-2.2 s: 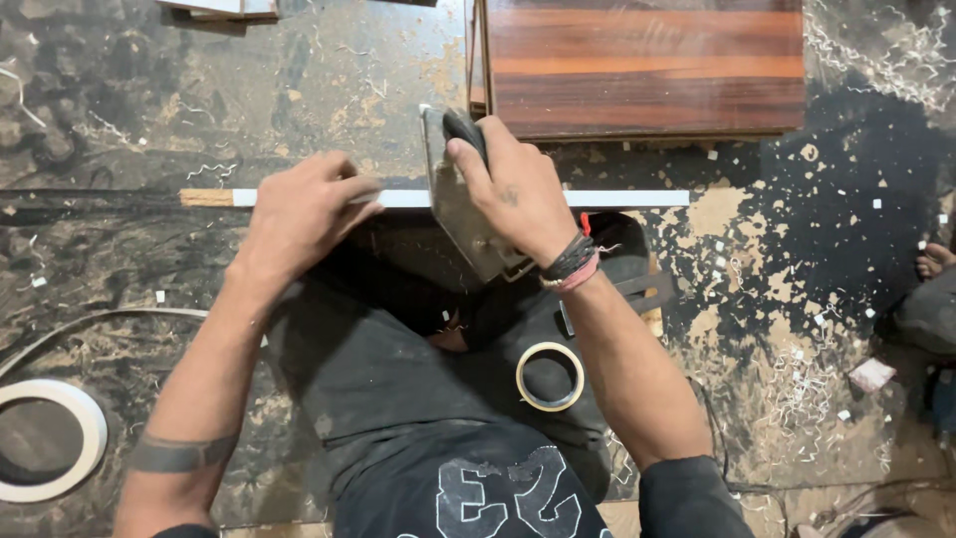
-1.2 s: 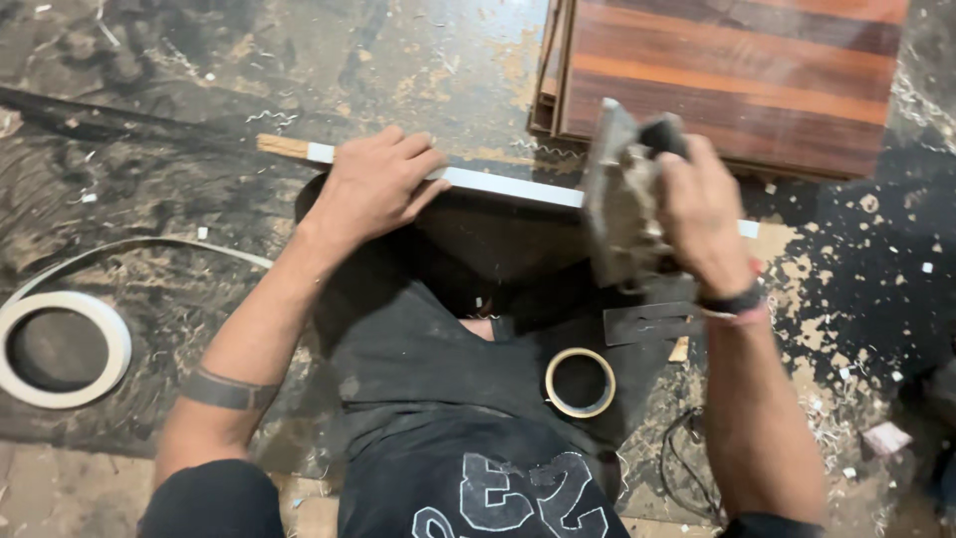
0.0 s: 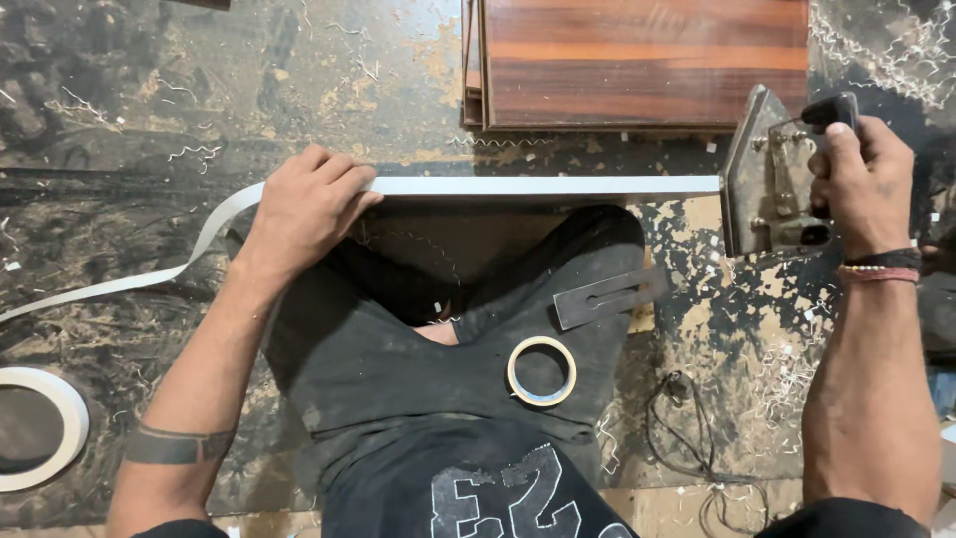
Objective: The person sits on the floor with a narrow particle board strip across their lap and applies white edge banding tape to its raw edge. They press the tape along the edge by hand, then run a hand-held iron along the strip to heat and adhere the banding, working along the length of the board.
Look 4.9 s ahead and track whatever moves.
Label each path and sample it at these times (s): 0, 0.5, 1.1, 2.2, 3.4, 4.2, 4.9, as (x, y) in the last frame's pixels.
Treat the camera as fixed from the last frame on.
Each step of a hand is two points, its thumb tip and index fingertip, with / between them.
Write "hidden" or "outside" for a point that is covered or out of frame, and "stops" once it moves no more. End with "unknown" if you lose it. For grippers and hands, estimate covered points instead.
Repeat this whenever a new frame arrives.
clothes iron with black handle: (780, 173) (485, 185) (659, 170) (444, 182) (340, 175) (318, 191) (327, 201)
grey wood-grain board: (493, 194) (509, 198) (527, 194) (531, 194) (519, 189) (527, 190) (512, 197)
white edge banding strip: (179, 271) (173, 272) (150, 244) (94, 310) (52, 294) (165, 302) (166, 296)
left hand: (375, 200)/(369, 179) (375, 200)/(365, 179) (402, 187)/(391, 160) (348, 198)/(338, 176) (309, 163)/(307, 167) (396, 311)/(395, 303) (292, 211)/(291, 176)
right hand: (832, 126)/(817, 128) (488, 141)/(487, 129) (691, 118)/(694, 113) (434, 127)/(452, 116) (313, 110)/(334, 97) (287, 141)/(323, 132) (264, 152)/(303, 147)

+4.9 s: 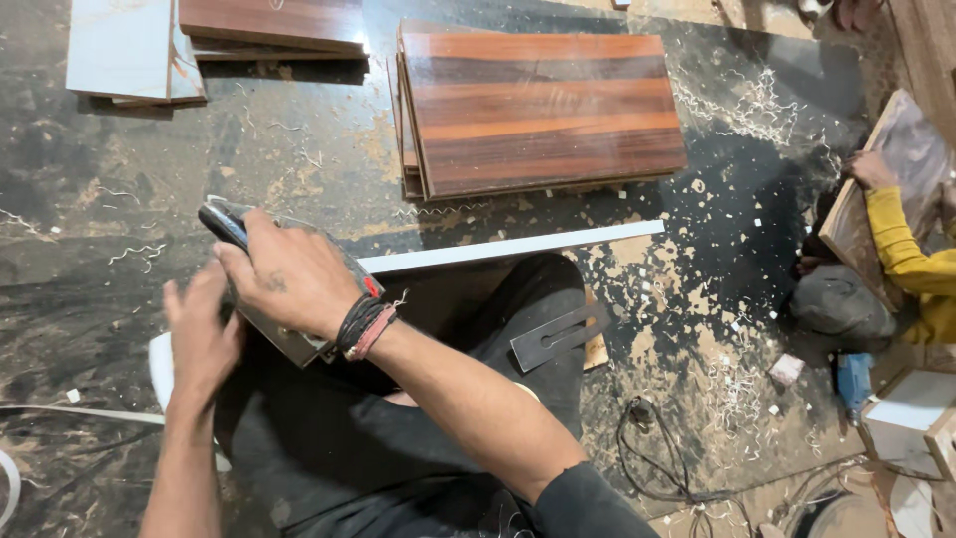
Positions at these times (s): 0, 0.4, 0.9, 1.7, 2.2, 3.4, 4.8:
clothes iron with black handle: (284, 284) (281, 281) (282, 280) (278, 279) (363, 270) (529, 245) (617, 326)
grey wood-grain board: (456, 260) (457, 258) (456, 258) (449, 261) (484, 254) (448, 262) (448, 266)
white edge banding strip: (97, 412) (104, 395) (123, 400) (74, 383) (65, 383) stops
left hand: (245, 300)/(242, 266) (265, 288)/(255, 255) (262, 281)/(248, 251) (204, 284)/(203, 251) (232, 275)/(231, 254) (210, 283)/(212, 274) (263, 235)/(268, 235)
right hand: (221, 247)/(257, 238) (218, 245)/(254, 239) (213, 248)/(242, 240) (211, 252)/(241, 247) (348, 228)/(352, 203) (535, 206)/(525, 203) (595, 189)/(590, 215)

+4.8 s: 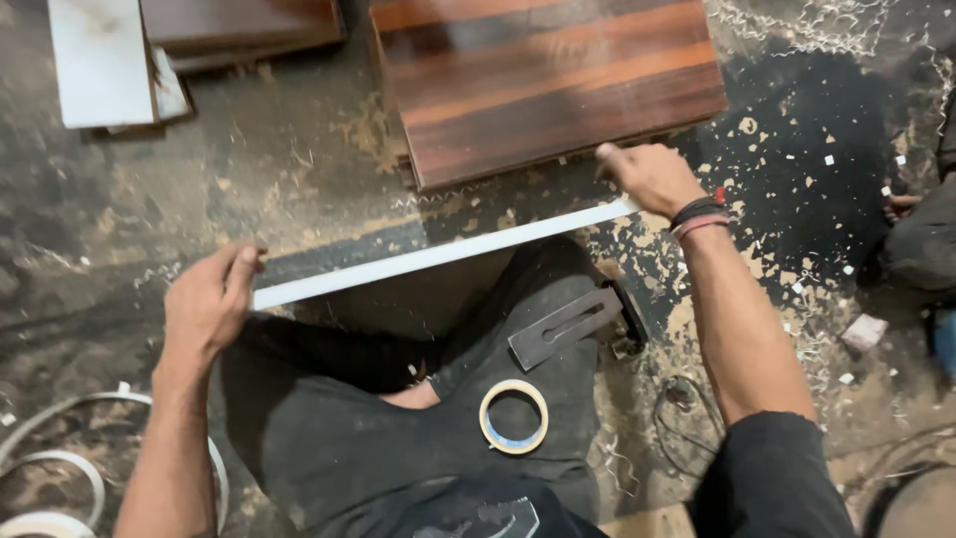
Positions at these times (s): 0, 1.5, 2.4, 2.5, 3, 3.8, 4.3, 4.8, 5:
grey wood-grain board: (445, 259) (443, 263) (434, 268) (428, 265) (438, 259) (424, 258) (451, 255) (452, 258) (462, 251)
left hand: (247, 252)/(258, 248) (287, 250)/(278, 246) (496, 278)/(506, 209) (522, 268)/(537, 202) (351, 295)/(342, 264) (535, 258)/(552, 183) (315, 298)/(286, 242) (302, 302)/(276, 257) (303, 302)/(281, 255)
right hand: (607, 151)/(606, 180) (594, 189)/(592, 188) (625, 158)/(618, 180) (625, 157)/(621, 179) (359, 268)/(337, 209) (610, 169)/(609, 128) (414, 238)/(412, 185) (580, 173)/(597, 116) (681, 120)/(675, 84)

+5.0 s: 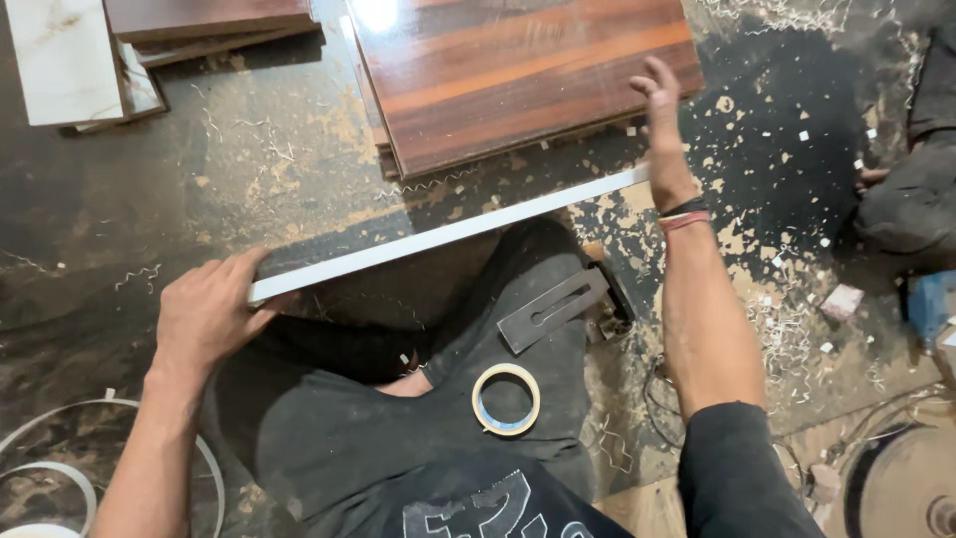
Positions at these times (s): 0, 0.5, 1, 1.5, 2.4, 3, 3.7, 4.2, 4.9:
grey wood-grain board: (448, 238) (453, 231) (452, 236) (453, 238) (420, 241) (439, 241) (462, 237) (430, 253) (448, 247)
flat slotted metal blade: (553, 309) (553, 309) (553, 309) (553, 309) (553, 309) (553, 309) (544, 322) (492, 312) (333, 244)
black power cord: (665, 403) (665, 403) (665, 403) (665, 403) (658, 389) (637, 347) (644, 365) (649, 380) (649, 380)
left hand: (290, 297)/(264, 250) (292, 290)/(264, 247) (293, 293)/(266, 254) (291, 296)/(264, 258) (250, 308)/(222, 280) (270, 302)/(237, 281) (319, 308)/(286, 236) (501, 352)/(502, 288) (366, 254)/(398, 242)
right hand: (659, 97)/(652, 63) (667, 163)/(657, 167) (659, 160)/(676, 168) (666, 169)/(663, 171) (659, 379)/(660, 360) (652, 355)/(644, 336) (539, 353)/(532, 295) (517, 307)/(508, 301) (676, 161)/(626, 161)

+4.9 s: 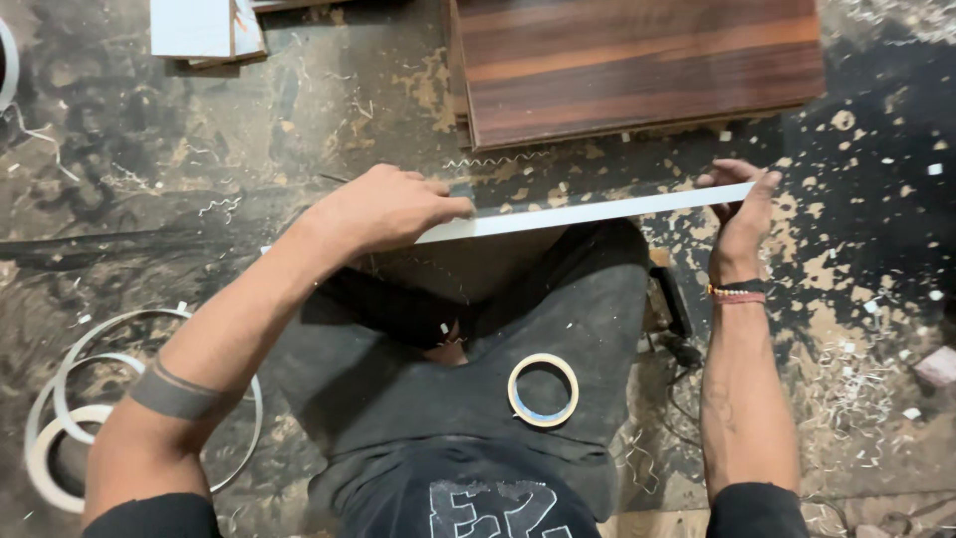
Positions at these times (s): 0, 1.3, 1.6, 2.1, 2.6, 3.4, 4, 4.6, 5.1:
grey wood-grain board: (515, 224) (510, 227) (510, 227) (514, 230) (511, 232) (488, 236) (500, 236) (693, 178) (915, 172)
flat slotted metal blade: (411, 194) (593, 181) (523, 290) (607, 190) (379, 218) (324, 215) (496, 221) (697, 207) (857, 219)
left hand: (433, 217)/(466, 210) (597, 186)/(601, 171) (519, 317)/(523, 278) (317, 266)/(293, 240) (337, 264)/(302, 236) (337, 271)/(276, 233) (367, 281)/(355, 257) (495, 232)/(495, 201) (454, 291)/(454, 262)
right hand: (782, 172)/(722, 165) (758, 209)/(763, 192) (514, 309)/(514, 268) (595, 207)/(561, 200) (388, 237)/(367, 237) (342, 215)/(331, 212) (484, 258)/(470, 226) (605, 201)/(596, 185) (816, 216)/(812, 191)

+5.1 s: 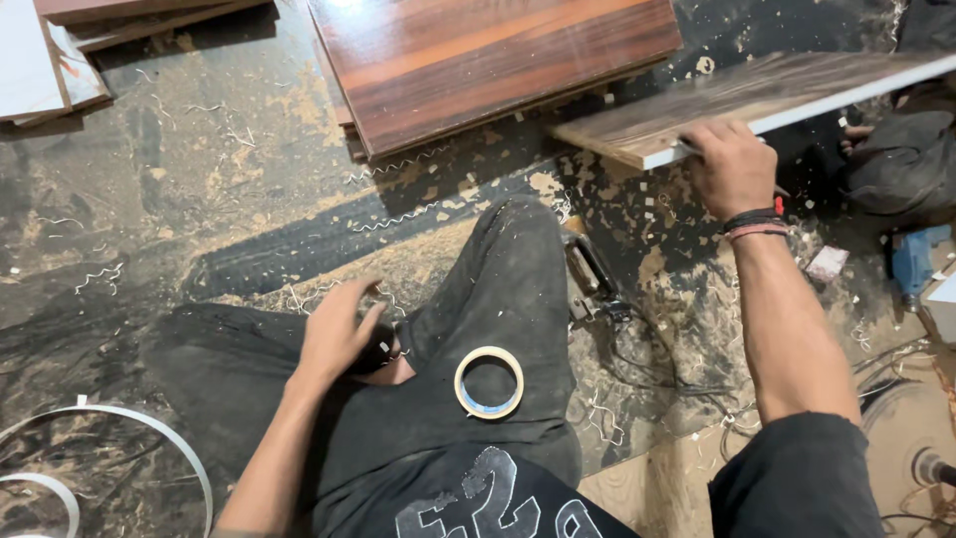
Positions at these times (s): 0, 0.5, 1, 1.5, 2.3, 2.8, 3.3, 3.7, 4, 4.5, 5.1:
grey wood-grain board: (762, 105) (732, 133) (676, 144) stops
white edge banding strip: (97, 408) (97, 408) (97, 408) (64, 412) (53, 423) (31, 367) (83, 364) (83, 382) outside (65, 348) outside
flat slotted metal blade: (724, 157) (620, 224) (524, 285) (540, 300) (540, 300) (540, 300) (540, 300) (540, 300) (540, 300) (540, 300) hidden
red-brown striped laminated board: (500, 54) (500, 54) (500, 54) (500, 54) (501, 15) (495, 103) (416, 134) (308, 103) (430, 78) (416, 159) (341, 227)
left hand: (381, 307)/(374, 278) (376, 346)/(370, 311) (129, 354)/(117, 325) (196, 388)/(185, 388) (193, 409)/(175, 402) (161, 373)/(143, 356) (219, 341)/(185, 327) (255, 302)/(155, 273) (176, 218)/(123, 204) (226, 251)/(188, 236) (36, 275)/outside
right hand: (695, 159)/(686, 137) (697, 214)/(696, 184) (537, 294)/(543, 268) (478, 150)/(464, 67) (490, 81)/(477, 42) (461, 140)/(447, 110) (379, 140)/(387, 106) (463, 69)/(467, 54) (642, 82)/(593, 35) (640, 106)/(617, 76) (400, 215)/(383, 183)

